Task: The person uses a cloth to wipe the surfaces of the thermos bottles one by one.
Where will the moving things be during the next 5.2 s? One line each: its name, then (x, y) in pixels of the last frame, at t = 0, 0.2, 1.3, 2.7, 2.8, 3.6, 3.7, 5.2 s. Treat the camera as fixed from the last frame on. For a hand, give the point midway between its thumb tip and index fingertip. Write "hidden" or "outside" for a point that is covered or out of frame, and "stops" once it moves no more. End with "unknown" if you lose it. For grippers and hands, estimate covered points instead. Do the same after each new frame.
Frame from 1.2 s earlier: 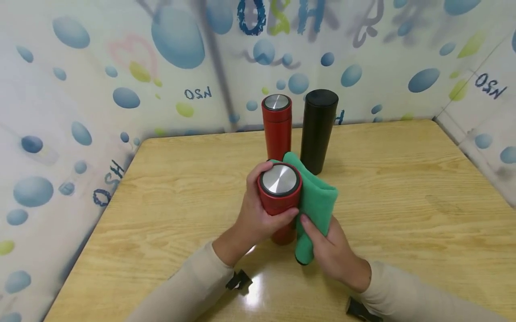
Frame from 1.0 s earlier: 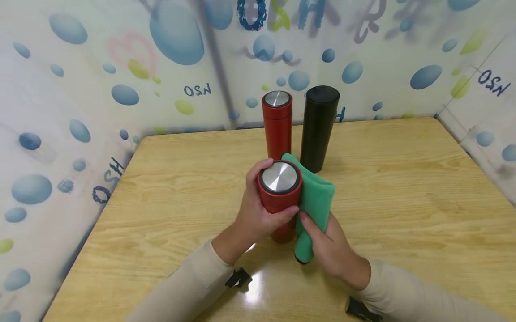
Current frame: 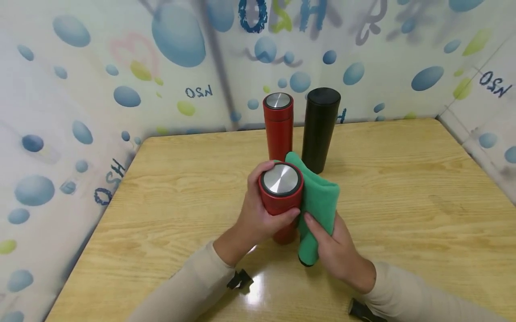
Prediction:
left hand: (281, 184) (281, 185) (281, 185) (268, 182) (268, 182) (268, 182) (269, 181) (273, 185)

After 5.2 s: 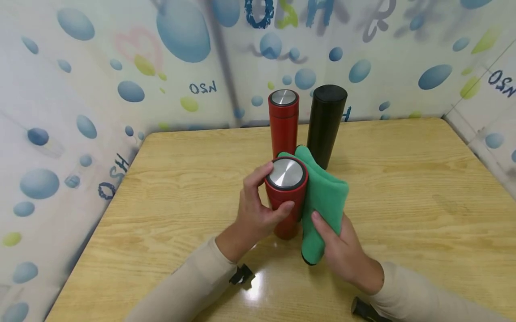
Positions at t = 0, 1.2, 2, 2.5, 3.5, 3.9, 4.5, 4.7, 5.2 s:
right hand: (307, 203) (303, 202) (306, 202) (309, 199) (309, 194) (310, 194) (302, 196) (301, 196) (300, 192)

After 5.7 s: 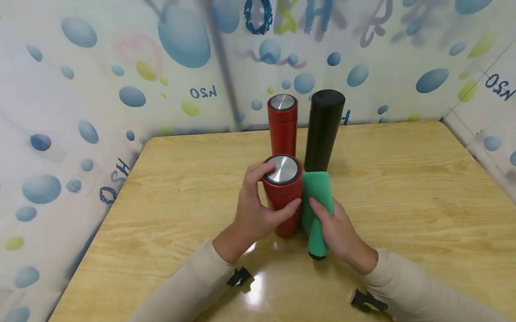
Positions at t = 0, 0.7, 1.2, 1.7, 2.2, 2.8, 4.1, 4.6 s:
red thermos with silver top: (284, 196) (255, 161) (256, 151) (244, 179) (244, 182) (246, 188) (259, 176) (260, 177)
green cloth with black edging: (317, 209) (310, 201) (311, 200) (316, 200) (316, 201) (315, 202) (305, 216) (304, 217)
left hand: (280, 180) (248, 139) (256, 145) (282, 174) (285, 179) (284, 182) (230, 153) (234, 155)

